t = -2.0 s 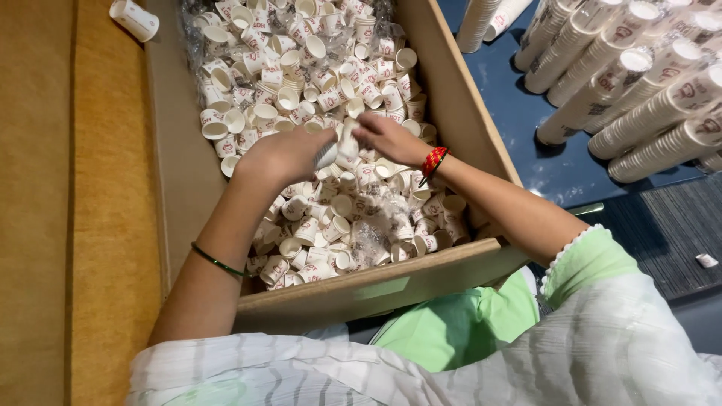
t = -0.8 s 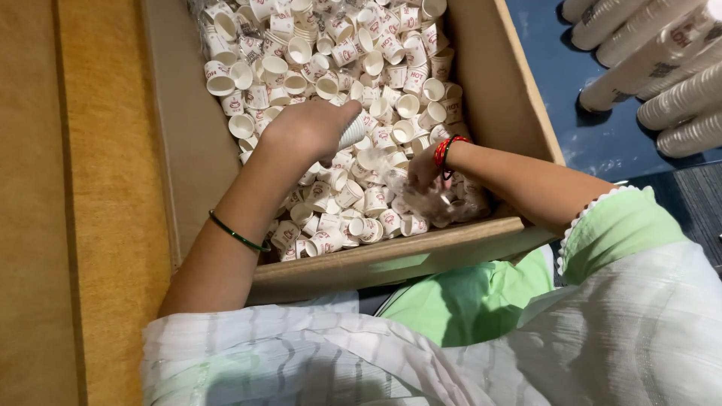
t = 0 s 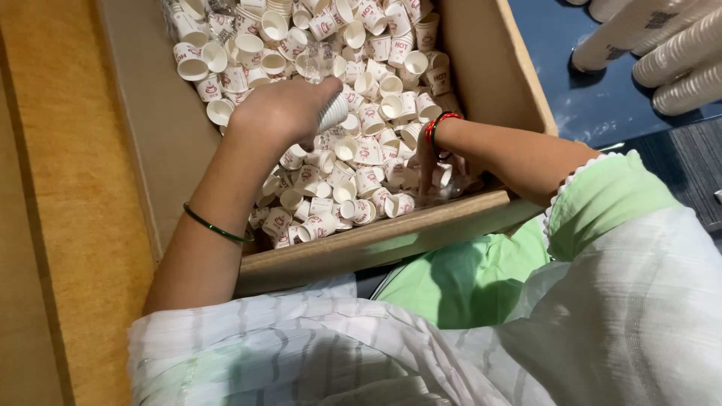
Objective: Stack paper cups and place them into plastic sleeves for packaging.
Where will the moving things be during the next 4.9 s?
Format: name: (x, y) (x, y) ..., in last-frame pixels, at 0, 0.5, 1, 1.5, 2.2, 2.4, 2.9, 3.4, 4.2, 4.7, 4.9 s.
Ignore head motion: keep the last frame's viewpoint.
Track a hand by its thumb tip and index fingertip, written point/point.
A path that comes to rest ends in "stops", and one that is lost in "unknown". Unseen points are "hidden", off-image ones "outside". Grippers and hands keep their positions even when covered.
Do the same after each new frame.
tall stack of paper cups: (333, 111) (325, 77) (360, 97) (346, 116) (347, 118) (347, 118) (319, 72) (332, 66) (332, 91) stops
left hand: (302, 133)/(319, 98) (303, 71)/(322, 54) (322, 126)/(375, 51) (312, 131)/(333, 106) (312, 128)/(338, 100) (313, 124)/(341, 100) (287, 106)/(314, 41) (316, 122)/(347, 20) (301, 119)/(334, 58) (302, 106)/(331, 59) (302, 110)/(334, 61)
right hand: (423, 188)/(411, 176) (359, 46)/(354, 61) (365, 44)/(327, 41) (418, 138)/(414, 116) (422, 142)/(412, 119) (423, 132)/(427, 110) (369, 17)/(364, 40) (359, 39)/(338, 57) (377, 114)/(352, 91) (384, 146)/(379, 130) (407, 156)/(383, 140)

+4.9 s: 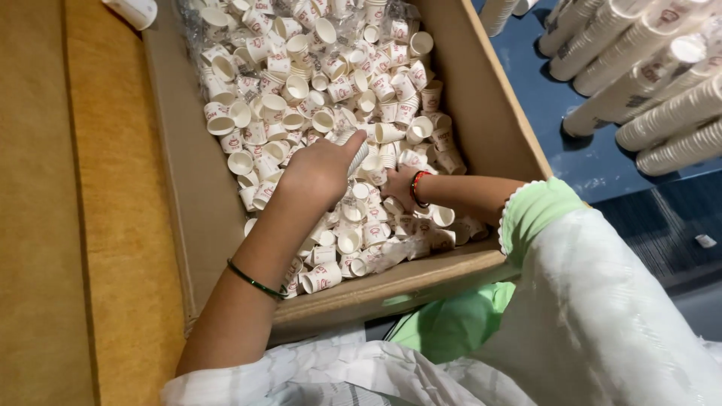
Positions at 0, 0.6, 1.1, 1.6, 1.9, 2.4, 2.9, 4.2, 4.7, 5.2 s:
tall stack of paper cups: (357, 158) (347, 155) (368, 118) (394, 109) (408, 102) (397, 99) (404, 123) (432, 97) (423, 94) (405, 81)
handful of paper cups: hidden (391, 207) (479, 79) (480, 61) (463, 78) (469, 57) (464, 74) hidden hidden hidden
left hand: (328, 173)/(357, 131) (330, 199)/(368, 126) (348, 165)/(392, 90) (357, 142)/(432, 85) (368, 119)/(451, 75) (354, 121)/(426, 71) (385, 166)/(417, 85) (401, 157)/(405, 96) (405, 158)/(400, 87) (403, 132)/(396, 70)
right hand: (411, 208)/(387, 193) (416, 218)/(401, 209) (447, 115)/(441, 92) (454, 83)/(444, 74) (448, 106)/(432, 96) (444, 78)/(434, 67) (428, 102)/(443, 73) (471, 96)/(440, 46) (464, 99)/(451, 43) (443, 82)/(464, 30)

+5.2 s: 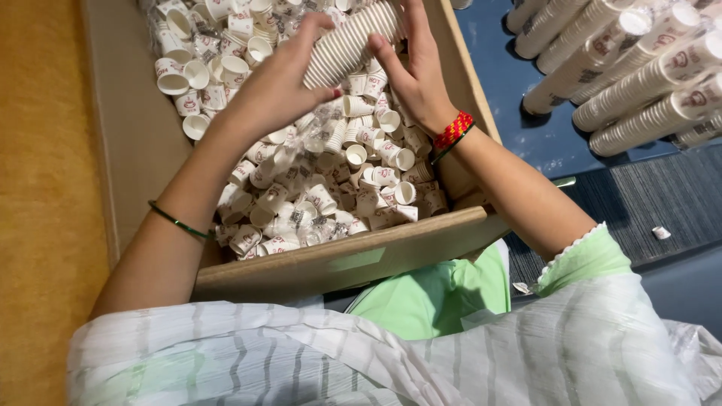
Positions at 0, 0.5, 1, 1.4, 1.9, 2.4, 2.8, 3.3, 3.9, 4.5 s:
tall stack of paper cups: (350, 45) outside (602, 104) (568, 149) (587, 130) stops
clear printed plastic sleeve: hidden hidden hidden hidden hidden hidden hidden (672, 383) (608, 288) (597, 219)
left hand: (339, 96)/(329, 27) outside (333, 1)/(327, 23) (302, 150)/(280, 135) (304, 192)/(302, 179) (321, 183)/(324, 180) (337, 162)/(364, 141) outside (656, 227)/(618, 236) (609, 212)/(615, 205)
right hand: (375, 41)/outside (391, 62)/outside (582, 162)/(624, 134) (545, 197)/(577, 182) (487, 305)/(487, 291) (487, 303)/(487, 293) (488, 321)/(487, 311) outside/(719, 347) outside/(716, 299) (657, 261)/(637, 257)

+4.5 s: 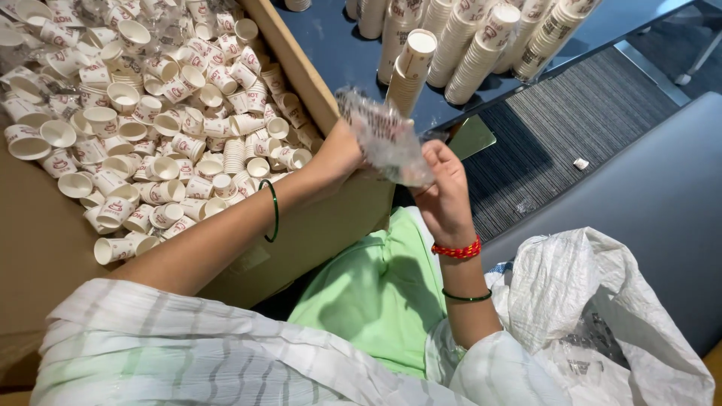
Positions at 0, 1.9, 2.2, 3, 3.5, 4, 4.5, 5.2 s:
tall stack of paper cups: (408, 73) (501, 201) (500, 211) (501, 224) (495, 226) (489, 236) (459, 202) (441, 241)
clear printed plastic sleeve: (384, 138) (494, 203) (494, 213) (495, 225) (489, 226) (486, 236) (456, 202) (439, 241)
left hand: (390, 129)/(396, 123) (463, 144)/(459, 154) (477, 144)/(468, 157) (474, 156)/(472, 162) (467, 132)/(462, 148) (481, 173)/(477, 183) (471, 160)/(472, 173) (474, 180)/(466, 188)
right hand: (431, 152)/(424, 156) (456, 177)/(448, 155) (481, 175)/(465, 156) (489, 177)/(481, 171) (494, 187)/(487, 173) (497, 182)/(488, 172) (507, 183)/(490, 174) (484, 182)/(481, 175)

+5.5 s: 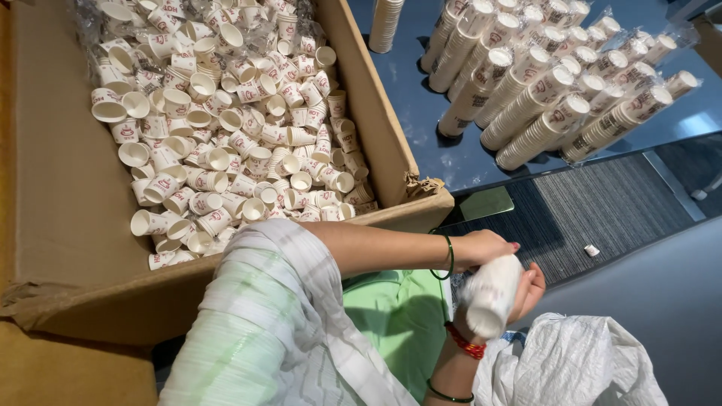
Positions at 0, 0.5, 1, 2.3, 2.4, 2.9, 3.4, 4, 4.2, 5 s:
tall stack of paper cups: (492, 295) (500, 278) (517, 275) (473, 137) (475, 138) (474, 135) (433, 169) stops
clear printed plastic sleeve: (492, 295) (500, 278) (517, 275) (473, 137) (475, 138) (474, 135) (433, 169) stops
left hand: (520, 255)/(513, 267) (500, 235)/(498, 250) (496, 221)/(493, 235) outside/(622, 400) outside/(601, 368) (530, 323)/(560, 268) (183, 151)/(153, 132) (207, 188)/(200, 172) (208, 181)/(208, 168) (214, 206)/(213, 190)
right hand: (536, 278)/(532, 266) (508, 277)/(516, 266) (477, 251)/(496, 248) (434, 173)/(447, 156) (433, 174)/(445, 158) (469, 190)/(481, 180) (382, 165)/(374, 157) (191, 307)/(151, 310) (207, 286)/(174, 290) (311, 266)/(258, 255)

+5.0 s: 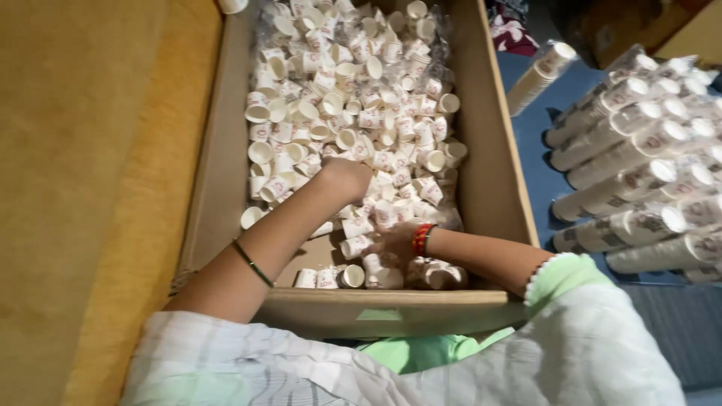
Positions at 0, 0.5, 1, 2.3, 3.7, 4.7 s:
short stack of paper cups: hidden hidden (382, 153) (392, 122) (415, 154) (407, 147)
handful of paper cups: hidden (377, 244) (384, 182) (443, 127) hidden hidden
left hand: (355, 198)/(356, 183) (367, 201)/(369, 184) (376, 195)/(392, 136) (412, 138)/(408, 111) (416, 177)/(433, 133) (421, 168)/(409, 117)
right hand: (409, 278)/(363, 251) (393, 262)/(365, 248) (382, 204)/(369, 178) (439, 131)/(436, 105) (418, 153)/(408, 132) (444, 136)/(429, 94)

